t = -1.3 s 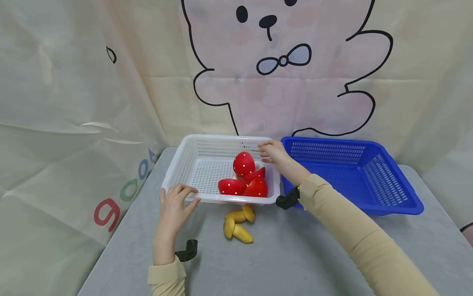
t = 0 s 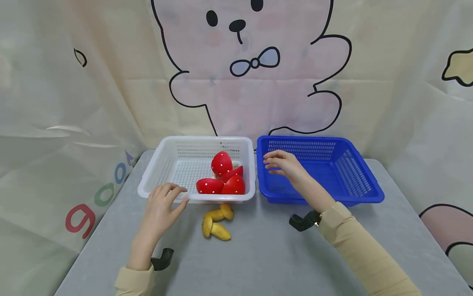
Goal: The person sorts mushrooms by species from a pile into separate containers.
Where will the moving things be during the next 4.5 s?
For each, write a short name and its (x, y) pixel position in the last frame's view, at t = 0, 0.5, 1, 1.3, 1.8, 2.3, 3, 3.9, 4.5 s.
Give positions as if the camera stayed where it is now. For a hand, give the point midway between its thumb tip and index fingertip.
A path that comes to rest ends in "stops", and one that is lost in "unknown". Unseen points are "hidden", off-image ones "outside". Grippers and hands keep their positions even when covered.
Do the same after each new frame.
yellow toy mushroom: (216, 230) (216, 230) (216, 230) (216, 230) (222, 235) (224, 236) (225, 235) (252, 227) (279, 216)
left hand: (189, 198) (211, 210) (228, 225) (230, 233) (225, 239) (225, 240) (227, 240) (252, 231) (279, 220)
right hand: (270, 158) (286, 171) (306, 186) (317, 192) (334, 199) (345, 201) stops

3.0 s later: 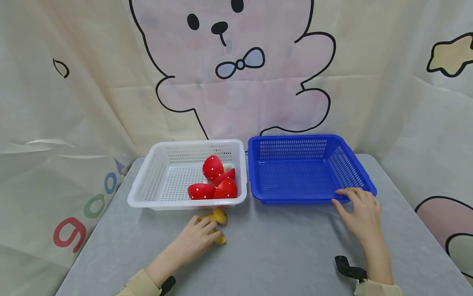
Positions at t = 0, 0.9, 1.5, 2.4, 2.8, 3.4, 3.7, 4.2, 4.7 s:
yellow toy mushroom: (219, 239) (244, 230) (271, 217) (290, 193) (290, 180) (289, 173) (286, 173) (272, 187) (272, 187)
left hand: (221, 244) (244, 234) (270, 222) (290, 193) (292, 181) (293, 174) (291, 174) (291, 176) (294, 181)

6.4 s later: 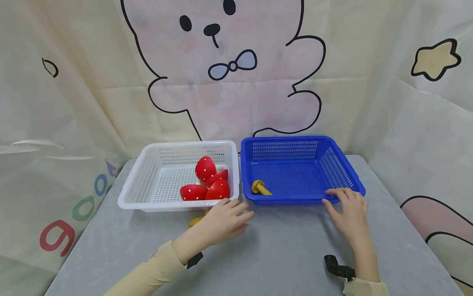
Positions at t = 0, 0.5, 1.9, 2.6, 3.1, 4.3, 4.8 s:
yellow toy mushroom: (198, 220) hidden (211, 219) (214, 219) (222, 218) (250, 184) (268, 173)
left hand: (254, 224) (233, 228) (213, 221) (215, 223) (226, 227) (252, 191) (270, 180)

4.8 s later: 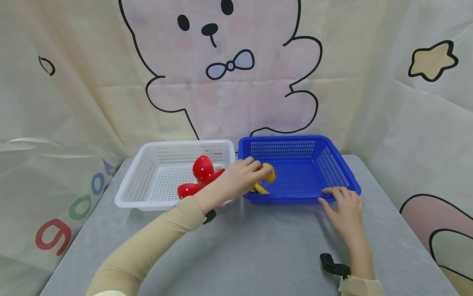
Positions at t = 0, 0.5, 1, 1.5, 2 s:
yellow toy mushroom: (265, 173) (273, 166) (277, 167) (278, 171) (264, 180)
left hand: (267, 180) (276, 171) (280, 169) stops

